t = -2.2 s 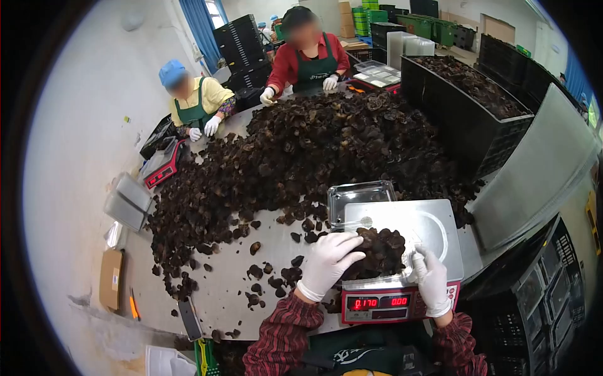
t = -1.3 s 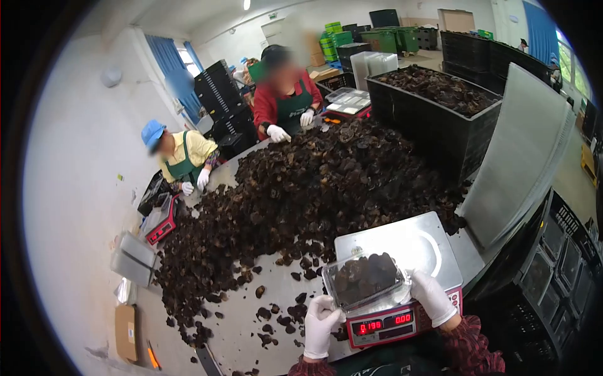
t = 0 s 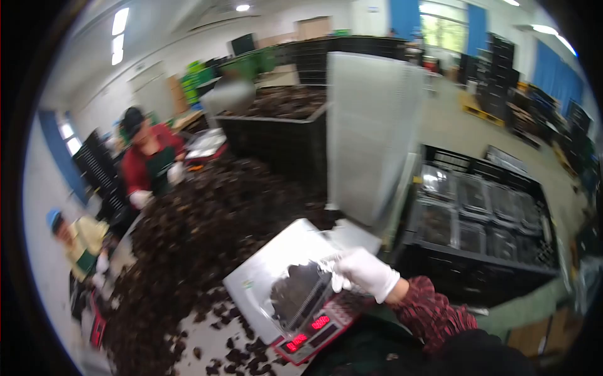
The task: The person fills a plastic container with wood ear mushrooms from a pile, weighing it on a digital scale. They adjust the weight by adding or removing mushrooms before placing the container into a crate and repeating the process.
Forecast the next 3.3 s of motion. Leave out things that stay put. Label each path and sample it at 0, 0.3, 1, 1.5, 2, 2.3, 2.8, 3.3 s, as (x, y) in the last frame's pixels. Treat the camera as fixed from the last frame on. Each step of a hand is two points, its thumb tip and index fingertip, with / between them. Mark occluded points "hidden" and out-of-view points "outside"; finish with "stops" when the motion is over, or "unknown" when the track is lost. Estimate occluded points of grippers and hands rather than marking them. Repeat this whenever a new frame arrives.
clear plastic clamshell container: (301, 295) (401, 260) (501, 200) (474, 193) hidden hidden hidden hidden

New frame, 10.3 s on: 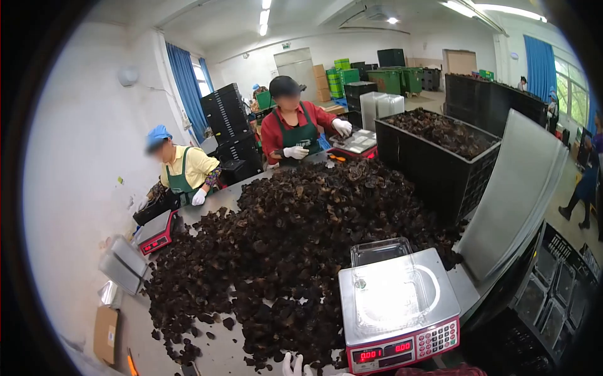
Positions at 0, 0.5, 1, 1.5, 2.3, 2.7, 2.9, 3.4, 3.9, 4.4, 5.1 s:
left hand: (309, 366)/(302, 356) (305, 368)/(303, 371) (310, 368)/outside (314, 327)/(305, 319) outside/(235, 372) (293, 324)/(287, 313) (282, 322)/(279, 317) outside/(234, 372) (302, 346)/(297, 335) (272, 352)/(263, 343) outside

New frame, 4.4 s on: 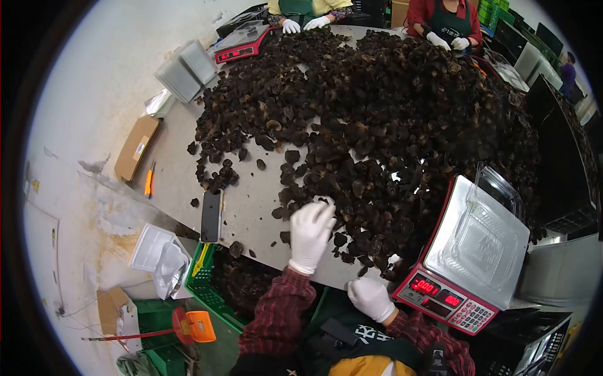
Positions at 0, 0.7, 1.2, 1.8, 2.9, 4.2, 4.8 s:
left hand: (333, 222)/(331, 205) (242, 252)/(235, 232) (347, 231)/(344, 213) (333, 221)/(333, 215) (385, 247)/(385, 233) (252, 246)/(249, 232) (346, 216)/(352, 208)

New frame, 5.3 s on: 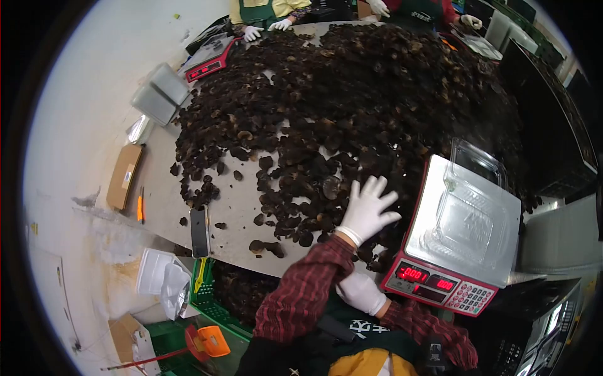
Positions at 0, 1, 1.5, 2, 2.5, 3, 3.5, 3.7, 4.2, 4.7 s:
left hand: (394, 216)/(394, 192) (363, 215)/(371, 206) (333, 192)/(334, 187) (345, 185)/(336, 185) (249, 229)/(247, 217) (372, 208)/(362, 206) (389, 226)/(393, 217) (349, 194)/(350, 188) (338, 209)/(353, 194) (327, 217)/(349, 199)

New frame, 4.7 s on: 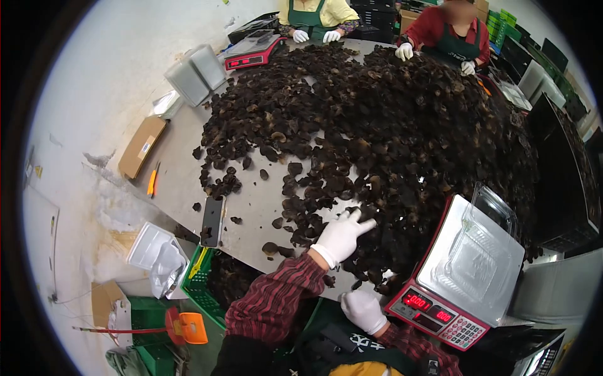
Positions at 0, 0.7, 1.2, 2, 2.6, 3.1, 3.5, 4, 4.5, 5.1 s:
left hand: (348, 234)/(372, 221) (348, 212)/(372, 202) (322, 141)/(319, 140) (340, 155)/(337, 152) (281, 201)/(280, 195) (304, 190)/(302, 179) (280, 197)/(277, 196) (293, 256)/(288, 242) (311, 210)/(306, 208) (230, 237)/(229, 237)

